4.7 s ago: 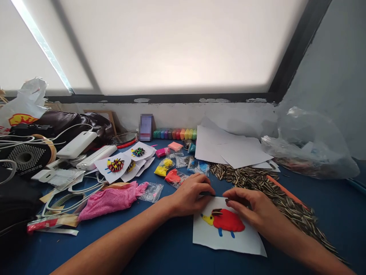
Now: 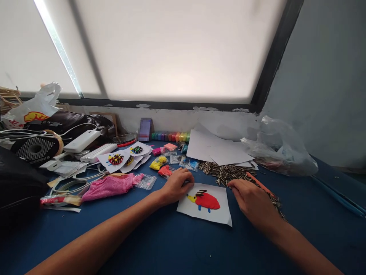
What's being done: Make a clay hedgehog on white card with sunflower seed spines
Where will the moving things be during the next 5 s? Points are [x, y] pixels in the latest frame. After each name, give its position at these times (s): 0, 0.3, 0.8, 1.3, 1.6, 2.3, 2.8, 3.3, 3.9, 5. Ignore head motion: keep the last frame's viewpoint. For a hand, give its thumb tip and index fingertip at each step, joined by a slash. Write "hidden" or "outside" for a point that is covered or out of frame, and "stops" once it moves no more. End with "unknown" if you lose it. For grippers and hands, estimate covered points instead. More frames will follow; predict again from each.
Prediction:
left hand: [190, 183]/[192, 186] [190, 183]/[193, 187] [192, 178]/[195, 182] [225, 176]/[227, 176] [234, 192]/[227, 188] [238, 183]/[229, 184] [240, 181]/[229, 186] [236, 184]/[229, 191] [210, 166]/[206, 161] [197, 174]/[196, 179]
right hand: [235, 187]/[227, 188] [243, 187]/[230, 185] [237, 182]/[228, 175] [223, 180]/[226, 178] [222, 179]/[221, 188] [229, 176]/[224, 193] [230, 178]/[225, 200] [229, 179]/[227, 207] [225, 180]/[224, 179] [217, 179]/[216, 184]

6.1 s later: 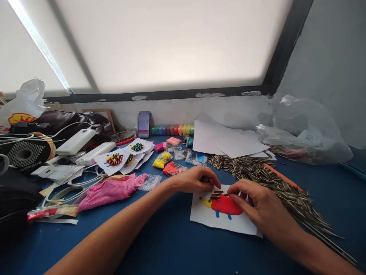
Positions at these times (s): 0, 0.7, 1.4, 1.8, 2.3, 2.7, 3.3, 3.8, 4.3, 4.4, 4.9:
striped sunflower seed: [226, 194] [227, 189] [232, 185] [226, 190] [219, 195] [218, 195] [220, 194] [219, 193] [220, 194] [216, 197] [216, 197]
left hand: [210, 188]/[220, 191] [205, 181]/[218, 186] [218, 213]/[219, 187] [217, 213]/[219, 188] [216, 214]/[220, 189] [217, 214]/[221, 189] [216, 215]/[221, 189] [216, 214]/[222, 191] [216, 215]/[220, 190] [216, 215]/[219, 188] [207, 208]/[218, 184]
right hand: [231, 193]/[227, 198] [232, 189]/[229, 194] [236, 184]/[233, 189] [229, 191]/[222, 190] [223, 191]/[222, 197] [223, 190]/[221, 196] [225, 188]/[224, 196] [222, 188]/[222, 197] [226, 187]/[222, 195] [231, 184]/[225, 189] [233, 188]/[228, 190]

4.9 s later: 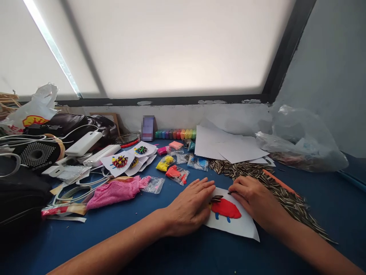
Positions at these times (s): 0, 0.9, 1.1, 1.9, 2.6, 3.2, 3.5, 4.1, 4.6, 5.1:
striped sunflower seed: [230, 192] [240, 200] [239, 200] [226, 198] [222, 198] stops
left hand: [207, 211]/[218, 188] [217, 191]/[218, 190] [216, 189]/[220, 188] [218, 189]/[221, 191] [217, 189]/[221, 193] [215, 189]/[220, 195] [213, 188]/[220, 196] [215, 189]/[220, 195] [217, 188]/[222, 193] [215, 189]/[219, 191]
right hand: [232, 192]/[227, 195] [241, 197]/[241, 204] [243, 195]/[242, 203] [235, 197]/[226, 202] [231, 198]/[225, 203] [228, 196]/[223, 203] [227, 196]/[222, 203] [235, 190]/[234, 196] [235, 179]/[232, 181] [238, 179]/[234, 183]

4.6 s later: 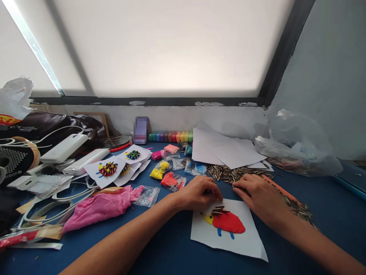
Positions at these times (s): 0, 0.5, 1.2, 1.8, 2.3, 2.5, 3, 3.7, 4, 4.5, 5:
striped sunflower seed: hidden hidden [245, 188] [244, 197] [237, 208] [232, 213] [226, 213] [223, 211] [221, 212] stops
left hand: [218, 198]/[223, 203] [216, 198]/[220, 202] [226, 196]/[219, 197] [210, 170]/[203, 183] [218, 193]/[221, 195] [219, 192]/[222, 191] [222, 218]/[231, 195] [222, 216]/[233, 200] [218, 201]/[232, 198] [222, 206]/[232, 200] [222, 207]/[232, 205]
right hand: [235, 187]/[232, 189] [238, 186]/[235, 190] [246, 186]/[243, 189] [246, 193]/[243, 202] [240, 208]/[235, 212] [237, 211]/[232, 217] [234, 213]/[227, 217] [229, 211]/[224, 217] stops

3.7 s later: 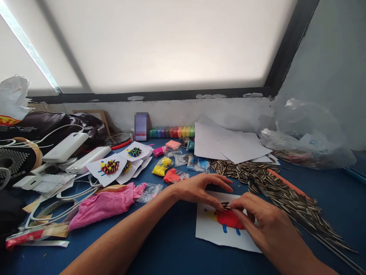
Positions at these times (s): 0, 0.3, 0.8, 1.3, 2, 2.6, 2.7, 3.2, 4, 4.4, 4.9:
left hand: [228, 213]/[238, 196] [223, 198]/[237, 194] [227, 203]/[237, 196] [228, 204]/[237, 201] [222, 190]/[233, 194] [221, 182]/[217, 186] [220, 183]/[215, 187] [216, 185]/[212, 189] [217, 182]/[221, 185] [218, 184]/[217, 185] [217, 188]/[215, 189]
right hand: [235, 207]/[229, 213] [234, 205]/[231, 213] [234, 205]/[232, 215] [235, 206]/[231, 214] [250, 198]/[240, 199] [252, 199]/[240, 200] [252, 199]/[240, 199] [246, 192]/[238, 195] [242, 190]/[231, 186] [240, 191]/[238, 193] [240, 190]/[237, 192]

